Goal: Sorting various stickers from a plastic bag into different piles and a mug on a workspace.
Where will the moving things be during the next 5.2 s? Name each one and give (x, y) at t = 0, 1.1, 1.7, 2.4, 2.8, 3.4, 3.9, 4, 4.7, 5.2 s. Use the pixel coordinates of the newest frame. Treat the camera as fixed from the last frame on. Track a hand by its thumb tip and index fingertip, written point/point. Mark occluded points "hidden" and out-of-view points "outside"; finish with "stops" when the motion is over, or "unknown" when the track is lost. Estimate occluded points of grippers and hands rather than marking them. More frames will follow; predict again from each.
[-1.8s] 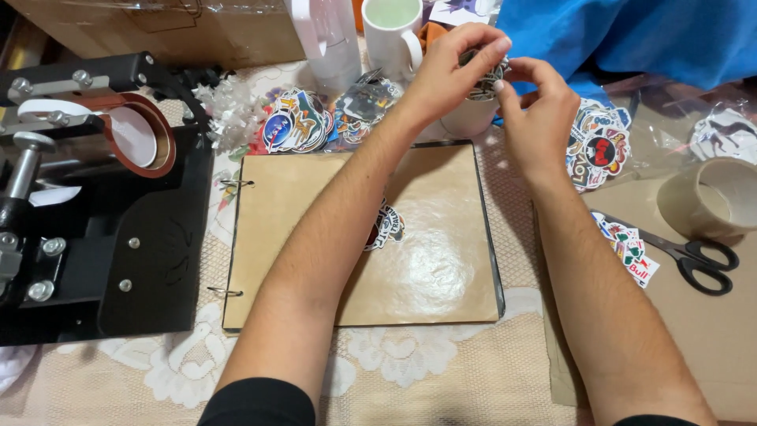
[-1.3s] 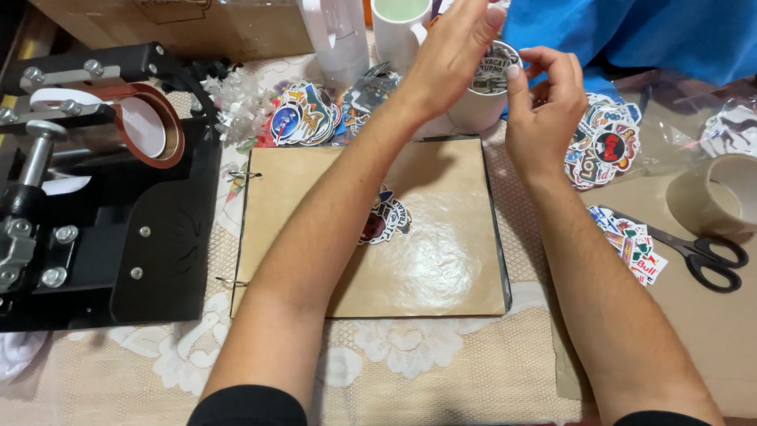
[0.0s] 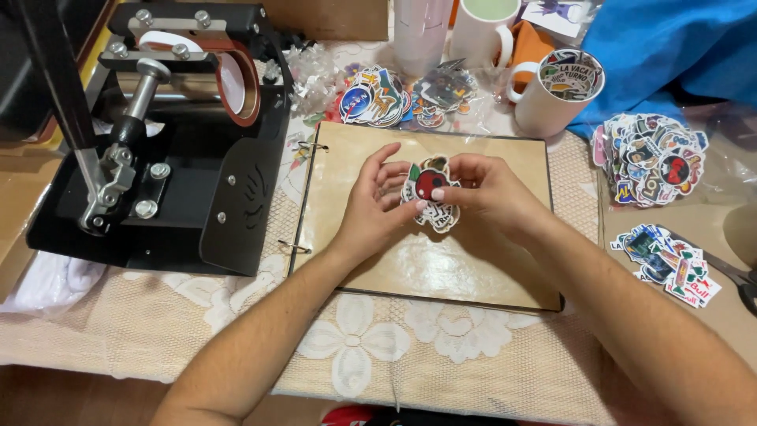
stack of assorted cartoon stickers: (433, 201) (406, 208) (460, 163) (458, 175) (459, 175) (462, 173) (458, 173) (459, 171) (466, 174) (468, 168)
dark red round character sticker: (431, 185) (572, 85) hidden hidden hidden hidden hidden hidden hidden hidden
black animal sticker with caption: hidden (439, 195) (502, 152) (497, 163) (498, 170) (574, 79) hidden hidden hidden hidden
yellow and green banana character sticker: hidden hidden hidden hidden hidden (493, 164) (494, 159) (495, 157) (571, 89) hidden
left hand: (424, 209)/(395, 145) (428, 211)/(426, 200) (488, 170)/(477, 155) (483, 166)/(481, 159) (481, 169)/(477, 161) (478, 165)/(469, 162) (479, 162)/(469, 159) (480, 162)/(475, 155) (480, 166)/(472, 162) (472, 161)/(475, 150)
right hand: (428, 202)/(427, 182) (595, 83)/(588, 71) (503, 151)/(509, 138) (497, 156)/(487, 144) (503, 168)/(498, 148) (593, 79)/(589, 70) (535, 110)/(541, 103) (500, 163)/(505, 139) (579, 90)/(593, 54) (490, 156)/(494, 135)

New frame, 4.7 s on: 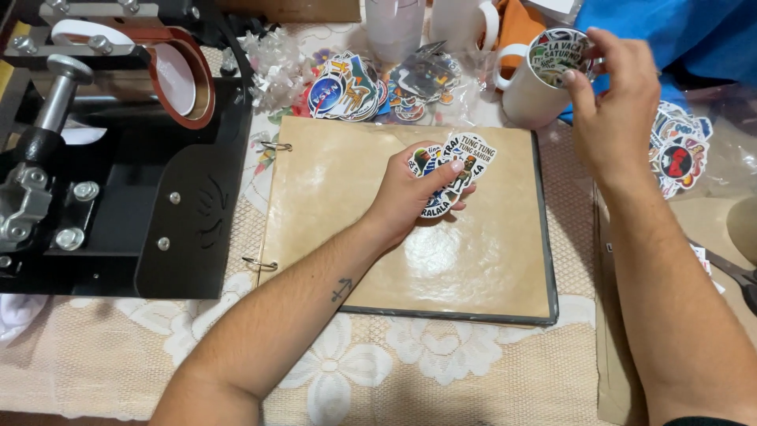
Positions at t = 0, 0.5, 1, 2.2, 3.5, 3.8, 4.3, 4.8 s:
stack of assorted cartoon stickers: (447, 173) (450, 166) (451, 165) (456, 146) (458, 140) (466, 137) (484, 124) (461, 139)
left hand: (462, 165)/(453, 159) (452, 160)/(456, 145) (462, 167)/(452, 149) (427, 140)/(434, 129) (419, 146)/(406, 127) (429, 147)/(422, 134) (414, 143)/(412, 135) (422, 146)/(409, 105)
right hand: (573, 73)/(589, 30) (473, 152)/(477, 127) (459, 166)/(458, 145) (464, 145)/(466, 132) (469, 143)/(471, 134) (479, 138)/(481, 129) (508, 124)/(514, 113) (480, 140)/(484, 126)

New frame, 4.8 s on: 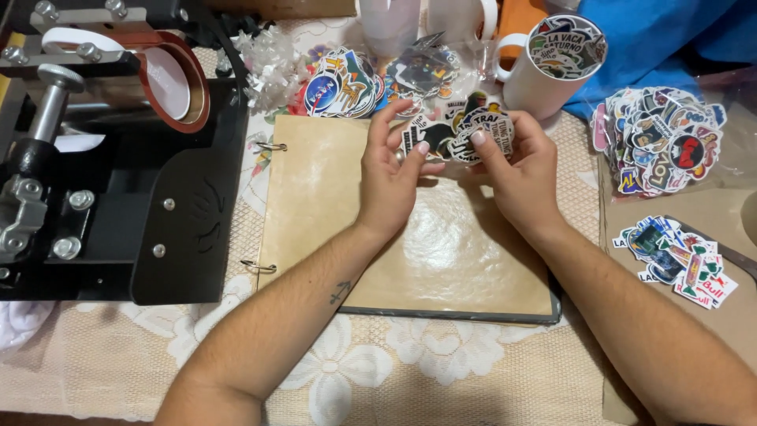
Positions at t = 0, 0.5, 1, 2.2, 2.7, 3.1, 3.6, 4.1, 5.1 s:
stack of assorted cartoon stickers: (461, 133) (457, 143) (468, 129) (461, 137) (450, 153) (448, 154) (418, 152) (424, 70) (568, 47)
left hand: (421, 140)/(407, 98) (429, 133)/(430, 126) (422, 132)/(421, 129) (421, 133)/(426, 113) (441, 135)/(446, 137) (444, 138)/(450, 147) (432, 134)/(434, 120) (431, 71)/(437, 60) (545, 57)/(588, 26)
right hand: (481, 133)/(486, 118) (459, 149)/(467, 122) (485, 127)/(497, 107) (478, 135)/(486, 113) (467, 150)/(474, 123) (466, 145)/(477, 122) (481, 141)/(475, 152) (472, 151)/(468, 148) (468, 154)/(466, 151)

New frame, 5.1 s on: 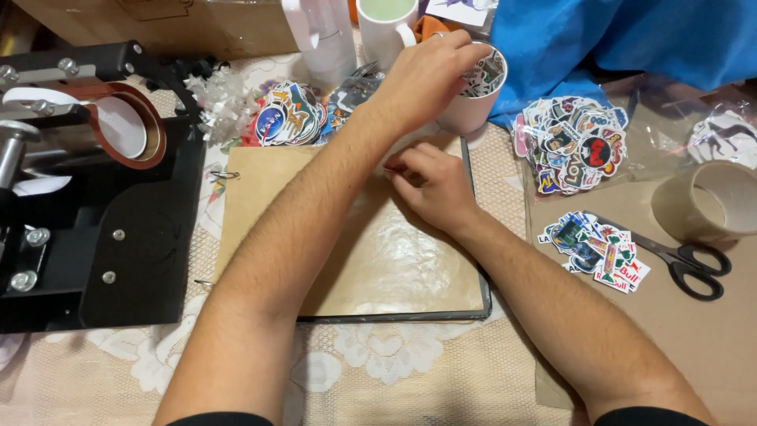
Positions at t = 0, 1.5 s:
stack of assorted cartoon stickers: (475, 71) (453, 71)
left hand: (456, 81)/(486, 53) (368, 164)/(378, 168)

